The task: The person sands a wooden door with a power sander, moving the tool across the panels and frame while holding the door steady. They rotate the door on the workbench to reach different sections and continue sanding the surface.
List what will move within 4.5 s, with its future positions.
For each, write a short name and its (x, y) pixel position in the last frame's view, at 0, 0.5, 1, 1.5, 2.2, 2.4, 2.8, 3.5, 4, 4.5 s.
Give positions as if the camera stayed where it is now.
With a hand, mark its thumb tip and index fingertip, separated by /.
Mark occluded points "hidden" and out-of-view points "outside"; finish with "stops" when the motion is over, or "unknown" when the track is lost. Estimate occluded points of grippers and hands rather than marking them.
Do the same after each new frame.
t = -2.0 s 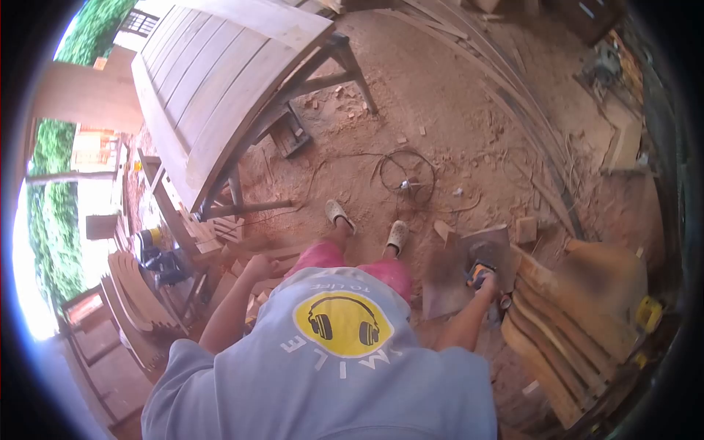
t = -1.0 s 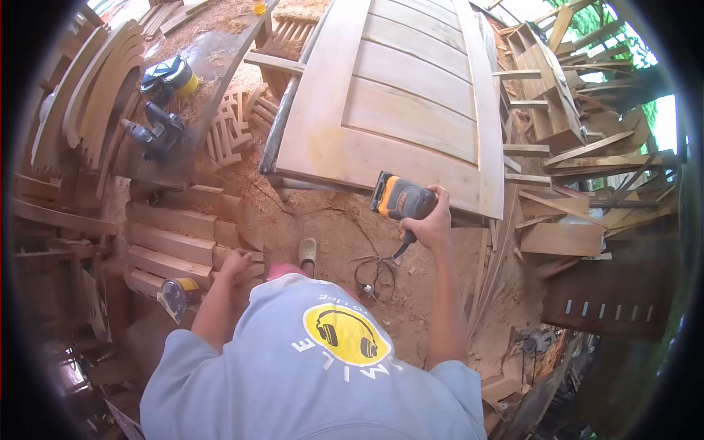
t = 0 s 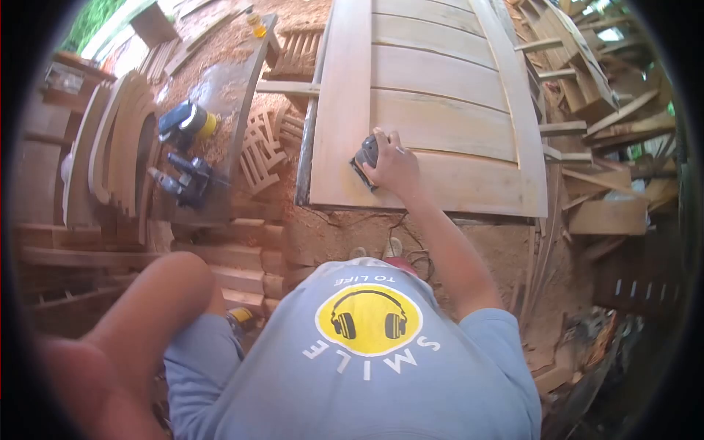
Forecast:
orange and gray power sander: (368, 161) (359, 166) (350, 153) (408, 195) (355, 160) (382, 163) (492, 174) (526, 188) (446, 166) (352, 170)
right hand: (368, 161)/(376, 130) (357, 173)/(361, 140) (347, 152)/(350, 145) (403, 198)/(405, 185) (359, 166)/(354, 160) (385, 168)/(378, 162) (484, 174)/(482, 168) (524, 187)/(528, 178) (441, 168)/(441, 157) (344, 171)/(346, 161)

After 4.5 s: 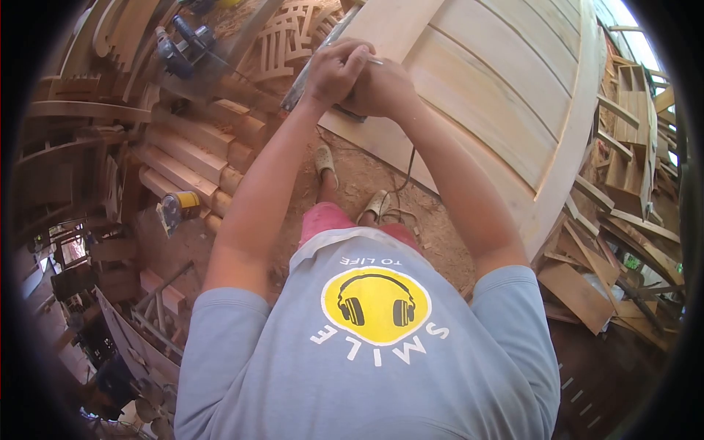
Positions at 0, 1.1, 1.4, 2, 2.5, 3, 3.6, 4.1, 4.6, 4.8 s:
orange and gray power sander: (353, 97) (505, 199) (505, 200) (387, 107) (346, 75) (368, 83) (372, 86) (331, 122) (460, 196) (498, 228)
left hand: (361, 49)/(368, 53) (544, 196)/(540, 193) (544, 200)/(541, 197) (403, 65)/(408, 68) (352, 24)/(359, 28) (381, 34)/(388, 37) (385, 37)/(392, 41) (326, 75)/(337, 74) (484, 174)/(485, 172) (531, 222)/(529, 221)
right hand: (344, 95)/(352, 84) (504, 199)/(515, 190) (505, 202)/(516, 191) (379, 103)/(388, 95) (335, 70)/(343, 59) (357, 80)/(367, 60) (360, 78)/(370, 61) (326, 119)/(330, 110) (449, 192)/(454, 179) (492, 224)/(503, 214)

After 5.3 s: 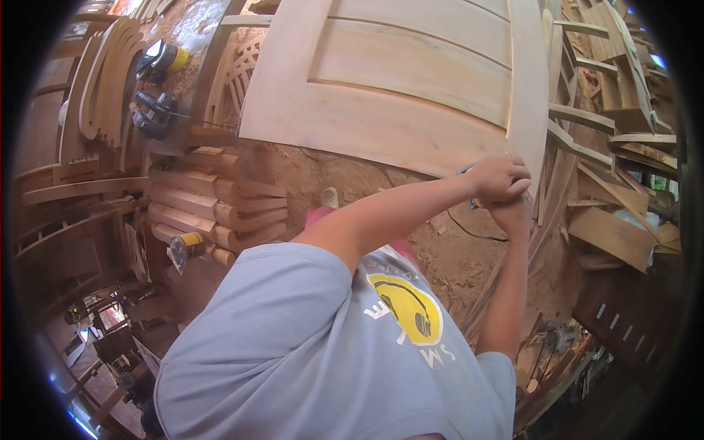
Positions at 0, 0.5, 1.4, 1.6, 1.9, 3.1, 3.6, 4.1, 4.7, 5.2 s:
orange and gray power sander: (486, 190) (335, 142) (293, 127) (342, 138) (419, 153) (472, 112) (370, 80) (360, 80) (507, 148) (529, 146)
left hand: (525, 184)/(525, 181) (334, 109)/(343, 105) (280, 102)/(296, 101) (344, 110)/(357, 112) (438, 133)/(442, 136) (295, 62)/(267, 54) stops
right hand: (484, 193)/(498, 175) (325, 146)/(334, 135) (283, 134)/(285, 130) (333, 140)/(338, 137) (413, 151)/(416, 151) (474, 108)/(499, 90) (370, 75)/(392, 47) (358, 79)/(385, 51) (511, 139)/(540, 136) (538, 137)/(557, 138)

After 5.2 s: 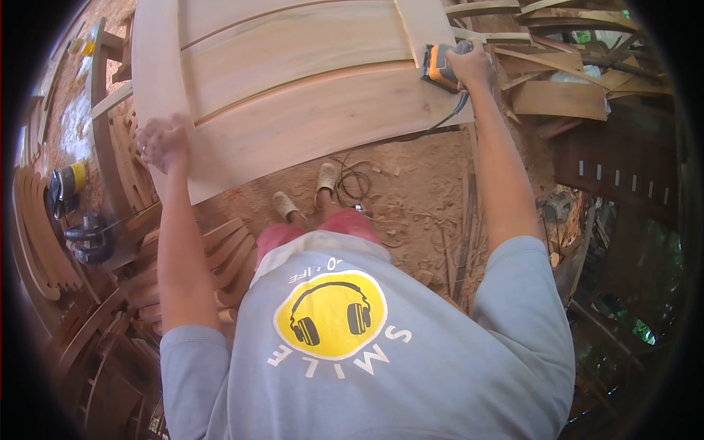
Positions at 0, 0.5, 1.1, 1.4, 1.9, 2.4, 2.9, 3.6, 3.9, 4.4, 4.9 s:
orange and gray power sander: (444, 65) (452, 91) (447, 103) (449, 106) (388, 126) (226, 175) (185, 181) (157, 169) (153, 90) (158, 1) (127, 50)
left hand: (171, 114)/(147, 122) (172, 113)/(151, 123) (173, 111)/(150, 122) (174, 111)/(152, 120) (172, 113)/(150, 118) (164, 138)/(148, 142) (153, 140)/(155, 150) (140, 149)/(159, 152) (144, 148)/(164, 153) (146, 151)/(163, 159) (144, 153)/(158, 154)
right hand: (450, 53)/(471, 44) (457, 81)/(477, 68) (453, 91)/(478, 84) (454, 92)/(478, 85) (390, 117)/(415, 98) (222, 174)/(231, 135) (182, 181)/(185, 145) (154, 168)/(153, 135) (142, 84)/(151, 61) outside (113, 43)/(122, 25)

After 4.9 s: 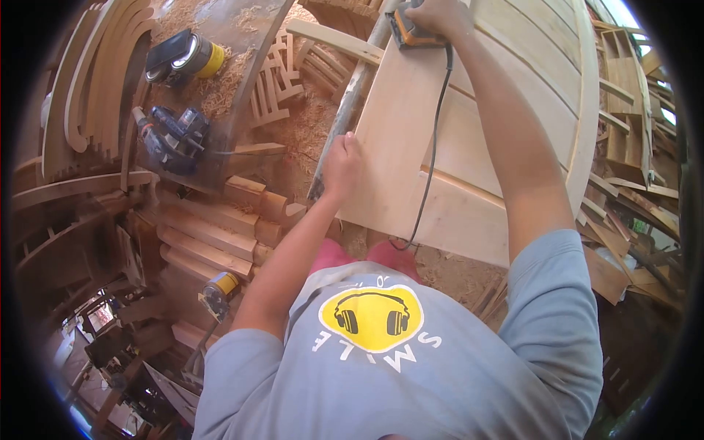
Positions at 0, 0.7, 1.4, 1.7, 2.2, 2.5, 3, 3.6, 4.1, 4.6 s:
orange and gray power sander: (414, 26) (323, 208) (399, 11) outside (391, 45) (366, 113) (334, 215) (390, 115) outside outside
left hand: (347, 135)/(351, 144) (351, 246)/(362, 222) outside outside outside (383, 63)/(396, 64) (340, 193)/(351, 188) (366, 99)/(355, 88) (377, 90)/(368, 103) (375, 92)/(367, 105)
right hand: (413, 5)/outside (334, 223)/(337, 202) (397, 4)/outside outside (385, 34)/(395, 29) (363, 105)/(371, 92) (334, 209)/(335, 200) (384, 116)/(406, 94) outside outside

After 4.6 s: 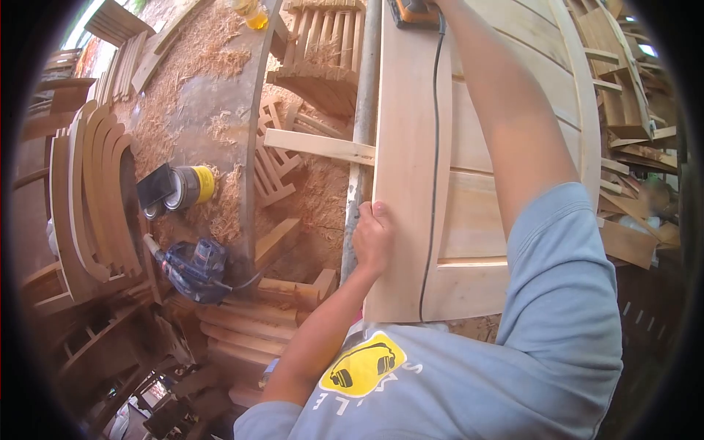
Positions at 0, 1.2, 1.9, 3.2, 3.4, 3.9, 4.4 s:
orange and gray power sander: (415, 11) (407, 318) (446, 85) (521, 233) (566, 252) (585, 247) (591, 190)
left hand: (378, 203)/(372, 210) (360, 194)/(374, 206) (378, 193)/(378, 215) (380, 188)/(361, 200) (379, 187)/(357, 199) (387, 197)/(349, 220) (374, 192)/(341, 213)
right hand: outside (398, 331)/(417, 306) (444, 71)/(456, 57) (528, 228)/(546, 207) (576, 251)/(592, 235) (590, 243)/(601, 230) (597, 187)/(605, 172)

